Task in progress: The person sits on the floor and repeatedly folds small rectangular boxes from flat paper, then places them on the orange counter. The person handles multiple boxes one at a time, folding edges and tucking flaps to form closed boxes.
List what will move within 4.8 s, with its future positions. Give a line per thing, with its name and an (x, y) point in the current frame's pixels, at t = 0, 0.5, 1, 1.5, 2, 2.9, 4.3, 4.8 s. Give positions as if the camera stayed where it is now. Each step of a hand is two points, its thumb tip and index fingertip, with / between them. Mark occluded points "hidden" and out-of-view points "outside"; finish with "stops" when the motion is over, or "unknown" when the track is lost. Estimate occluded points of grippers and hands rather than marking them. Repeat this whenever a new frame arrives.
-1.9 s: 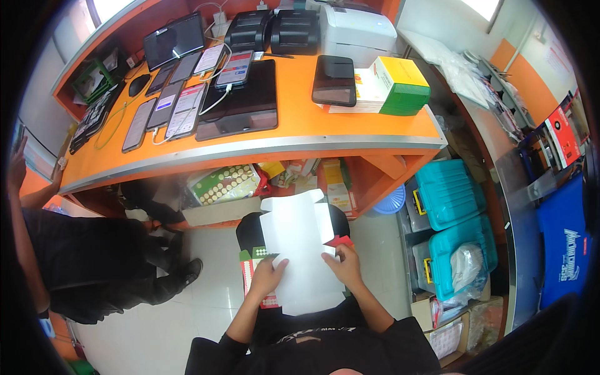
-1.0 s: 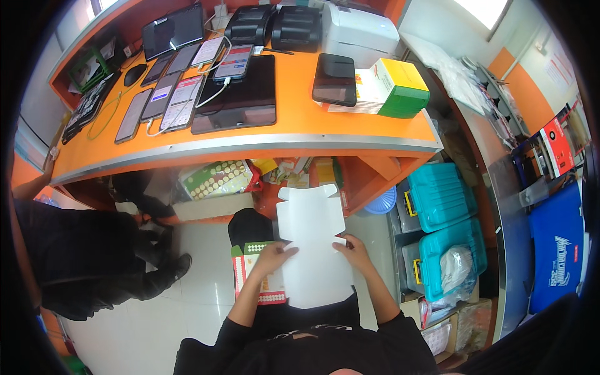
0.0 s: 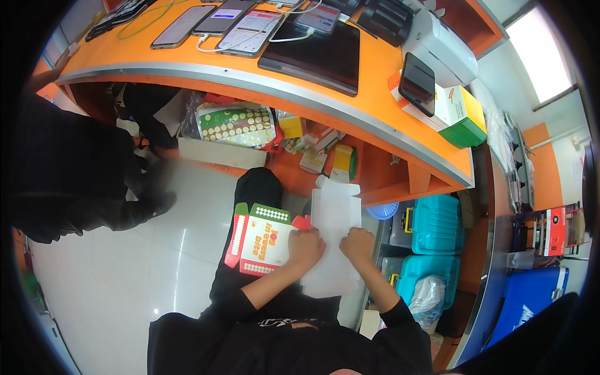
white paper box with yellow, green and orange print: (334, 239) (332, 235) (329, 236) (332, 238) (332, 235) (332, 233) (326, 229) (325, 231)
left hand: (321, 241)/(313, 238) (312, 224)/(310, 223) (312, 228)/(301, 217) (303, 257)/(288, 238) (308, 257)/(303, 245) (313, 250)/(304, 248) (301, 246)/(292, 241) (293, 277)/(283, 256)
right hand: (345, 240)/(350, 240) (343, 245)/(348, 249) (345, 243)/(353, 244) (343, 265)/(350, 263) (343, 263)/(346, 252) (344, 258)/(348, 247) (343, 256)/(344, 252) (327, 285)/(328, 283)

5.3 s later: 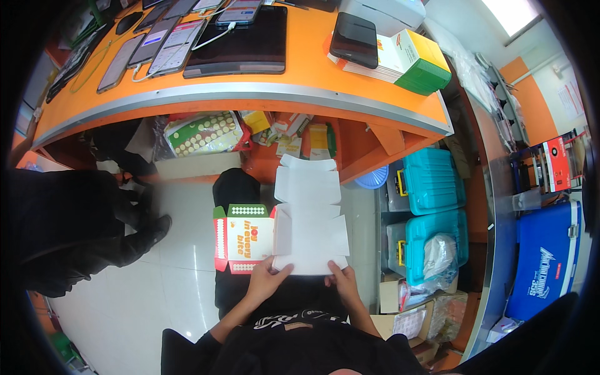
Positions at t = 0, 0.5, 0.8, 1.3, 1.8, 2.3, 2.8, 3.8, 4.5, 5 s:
white paper box with yellow, green and orange print: (309, 216) (304, 212) (306, 207) (308, 204) (308, 203) (303, 205) (300, 194) (272, 234) (276, 228) (282, 202)
left hand: (290, 266)/(286, 260) (284, 264)/(279, 261) (287, 259)/(286, 258) (302, 262)/(293, 259) (307, 263)/(301, 262) (281, 230)/(267, 206) (267, 160)/(246, 148) (234, 247)/(216, 232) (238, 255)/(233, 233) (205, 224)/(193, 194)
right hand: (330, 261)/(326, 265) (314, 262)/(313, 266) (313, 261)/(317, 262) (336, 254)/(338, 253) (335, 258)/(337, 257) (334, 250)/(336, 248) (349, 234)/(346, 227) (319, 224)/(334, 200) (332, 212)/(353, 200) (341, 214)/(339, 202)

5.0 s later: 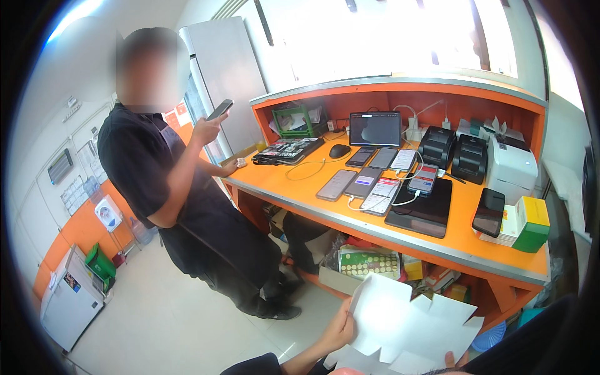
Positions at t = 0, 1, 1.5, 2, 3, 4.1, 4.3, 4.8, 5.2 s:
white paper box with yellow, green and orange print: (409, 328) (415, 317) (405, 339) (420, 327) (413, 326) (428, 343) (429, 341) (409, 343) (399, 339)
left hand: (352, 317)/(356, 295) (399, 278)/(403, 269) (389, 316)/(385, 313) (395, 330)/(400, 321) (394, 330)/(396, 324) (399, 350)/(404, 342) (404, 344)/(406, 335) (396, 327)/(393, 323) (383, 309)/(383, 301)
right hand: (445, 354)/(448, 346) (428, 282)/(442, 278) (422, 318)/(430, 316) (403, 333)/(411, 329) (403, 332)/(409, 326) (407, 346)/(414, 336) (411, 343)/(415, 333) (418, 339)/(431, 327) (433, 326)/(456, 300)

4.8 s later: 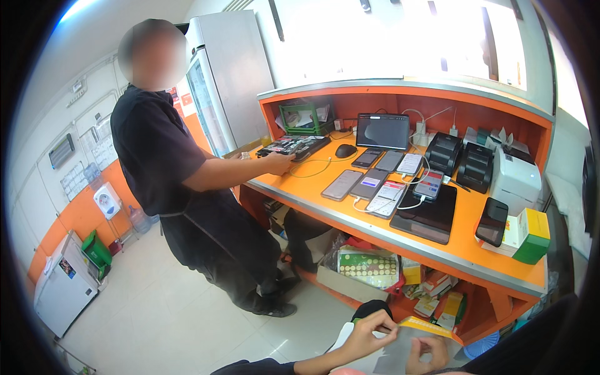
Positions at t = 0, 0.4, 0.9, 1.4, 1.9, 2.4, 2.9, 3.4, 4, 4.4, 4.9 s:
white paper box with yellow, green and orange print: (408, 347) (398, 342) (389, 346) (388, 344) (392, 343) stops
left hand: (395, 331)/(393, 327) (383, 312)/(383, 304) (399, 318)/(392, 315) (395, 318)/(396, 309) (392, 336)/(392, 332) (393, 340)/(396, 335) (396, 342)/(398, 336) (397, 342)/(398, 335) (396, 340)/(395, 333) (398, 346)/(398, 341) (398, 346)/(401, 340)
right hand: (417, 344)/(430, 332) (432, 331)/(456, 306) (410, 338)/(417, 315) (409, 340)/(410, 323) (413, 339)/(418, 336) (416, 338)/(418, 336) (415, 336)/(419, 334) (418, 336)/(421, 335) (409, 340)/(413, 340) (407, 344)/(411, 343) (405, 346)/(410, 344)

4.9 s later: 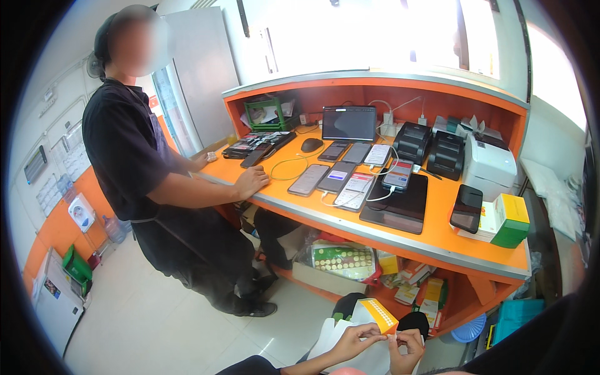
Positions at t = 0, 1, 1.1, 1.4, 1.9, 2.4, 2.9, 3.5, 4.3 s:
white paper box with yellow, green and orange print: (377, 337) (385, 327) (386, 327) (385, 327) (386, 335) (385, 336) (384, 335) (380, 320) (373, 313)
left hand: (382, 339)/(384, 332) (392, 335)/(395, 331) (393, 332)/(395, 329) (389, 326)/(394, 323) (391, 330)/(392, 328) (389, 333)/(392, 332) (389, 338)/(394, 334) (387, 339)/(393, 330) (366, 321)/(369, 312)
right hand: (389, 338)/(393, 335) (402, 332)/(407, 333) (403, 329)/(407, 330) (401, 330)/(406, 329) (401, 330)/(405, 332) (398, 334)/(403, 337) (398, 337)/(403, 341) (391, 343)/(398, 342) (410, 342)/(430, 328)

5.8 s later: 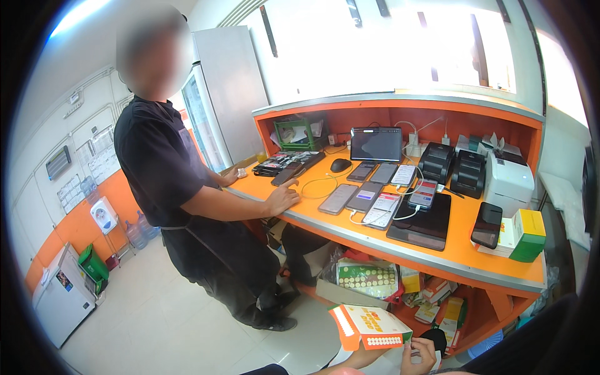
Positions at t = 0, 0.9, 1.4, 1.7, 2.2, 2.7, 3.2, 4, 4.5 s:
white paper box with yellow, green and orange print: (371, 328) (378, 333) (372, 341) (376, 339) (381, 349) (422, 351) (434, 354) (431, 358) (428, 362)
left hand: (392, 345)/(394, 334) (389, 344)/(390, 330) (392, 340)/(392, 324) (392, 339)/(391, 323) (393, 337)/(392, 319) (393, 339)/(400, 324) (405, 349)/(412, 338) (396, 346)/(400, 340) (399, 346)/(401, 341)
right hand: (408, 344)/(412, 340) (412, 346)/(415, 348) (407, 352)/(409, 350) (406, 351)/(412, 349) (414, 351)/(418, 345) (430, 348)/(430, 347) (416, 349)/(414, 346) (407, 350)/(407, 347) (403, 351)/(404, 349)

